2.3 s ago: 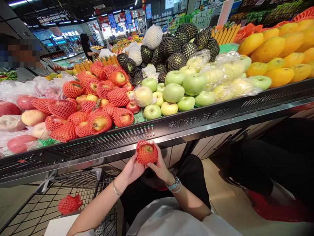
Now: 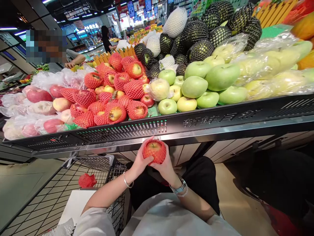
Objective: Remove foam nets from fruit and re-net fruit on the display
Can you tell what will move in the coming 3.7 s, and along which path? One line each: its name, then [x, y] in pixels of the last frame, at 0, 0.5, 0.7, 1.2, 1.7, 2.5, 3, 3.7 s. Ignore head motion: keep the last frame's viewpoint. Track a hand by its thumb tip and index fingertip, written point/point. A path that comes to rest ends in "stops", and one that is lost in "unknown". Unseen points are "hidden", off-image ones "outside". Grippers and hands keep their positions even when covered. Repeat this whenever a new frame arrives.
red apple in red foam net: [155, 151] [153, 156] [151, 155] [106, 99] [89, 81] hidden hidden hidden
red foam net: [85, 181] [85, 181] [85, 181] [85, 181] [85, 181] [79, 186] [76, 185] [138, 158]
left hand: [153, 156]/[151, 138] [152, 145]/[155, 145] [155, 152]/[154, 147] [123, 109]/[92, 83] [110, 87]/[94, 74] [96, 175]/[92, 175] [89, 172]/[88, 173] [132, 164]/[137, 157]
right hand: [148, 161]/[159, 141] [157, 155]/[153, 144] [158, 155]/[153, 147] [171, 160]/[166, 145] [167, 152]/[160, 149] [180, 145]/[176, 145] [163, 151]/[159, 152] [160, 155]/[155, 149]

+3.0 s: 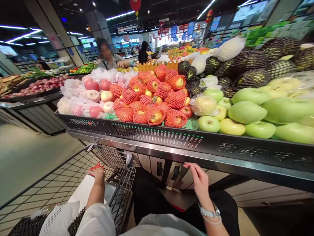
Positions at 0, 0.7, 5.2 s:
red foam net: [96, 168] [173, 163] [185, 171]
left hand: [105, 160]/[103, 161] [165, 167]/[170, 162] [184, 168]/[184, 160]

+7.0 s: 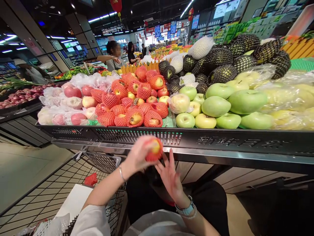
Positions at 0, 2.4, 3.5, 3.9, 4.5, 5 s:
red foam net: [91, 179] [88, 164] [154, 164] [166, 175] [187, 169] [185, 167]
red-yellow apple: [165, 100] [165, 100] [165, 100] [165, 100] [164, 92] [164, 108]
left hand: [158, 154]/[158, 142] [98, 162]/[96, 159] [152, 170]/[153, 156] [159, 182]/[167, 173] [166, 101]/[164, 95] [169, 111]/[163, 102]
right hand: [182, 170]/[170, 149] [153, 170]/[150, 170] [163, 171]/[161, 174] [173, 168]/[162, 166] [188, 176]/[191, 169] [184, 169]/[184, 162]

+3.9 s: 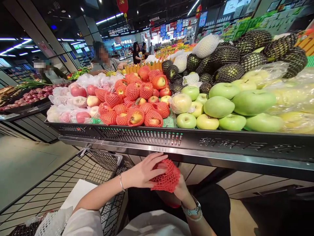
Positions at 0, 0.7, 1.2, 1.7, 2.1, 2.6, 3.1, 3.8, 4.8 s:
red foam net: [165, 176] [193, 171] [190, 168] [170, 170] [166, 167] [158, 157] [158, 159] [162, 171] [169, 92]
red-yellow apple: [166, 100] [166, 92] [162, 108] [160, 163] [163, 164] [154, 154] [159, 158] [164, 169] [167, 92]
left hand: [157, 181]/[166, 173] [168, 101]/[166, 95] [166, 111]/[162, 102] [164, 173]/[162, 154] [163, 172]/[162, 151] [150, 154]/[153, 146] [151, 149]/[161, 153] [156, 188]/[159, 153] [169, 98]/[166, 88]
right hand: [172, 169]/[161, 166] [188, 177]/[191, 171] [184, 170]/[183, 163] [165, 178]/[165, 165] [161, 167]/[160, 155] [165, 167]/[165, 160] [169, 167]/[172, 157] [161, 178]/[167, 157] [174, 166]/[168, 164]

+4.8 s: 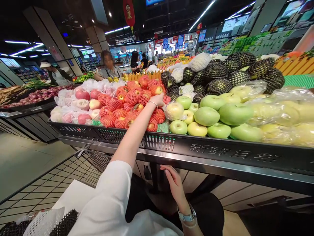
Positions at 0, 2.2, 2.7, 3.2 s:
black foam net: hidden outside outside [78, 216]
left hand: [165, 106]/[163, 96] [93, 225]/[88, 234] [99, 210]/[96, 209] [86, 195]/[78, 204]

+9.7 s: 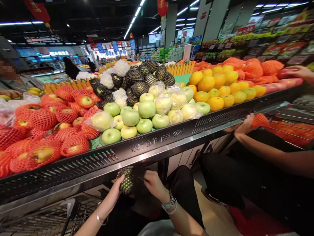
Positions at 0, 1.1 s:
green fruit: [127, 181] [128, 173]
right hand: [140, 175]/[136, 182] [130, 180]/[128, 168]

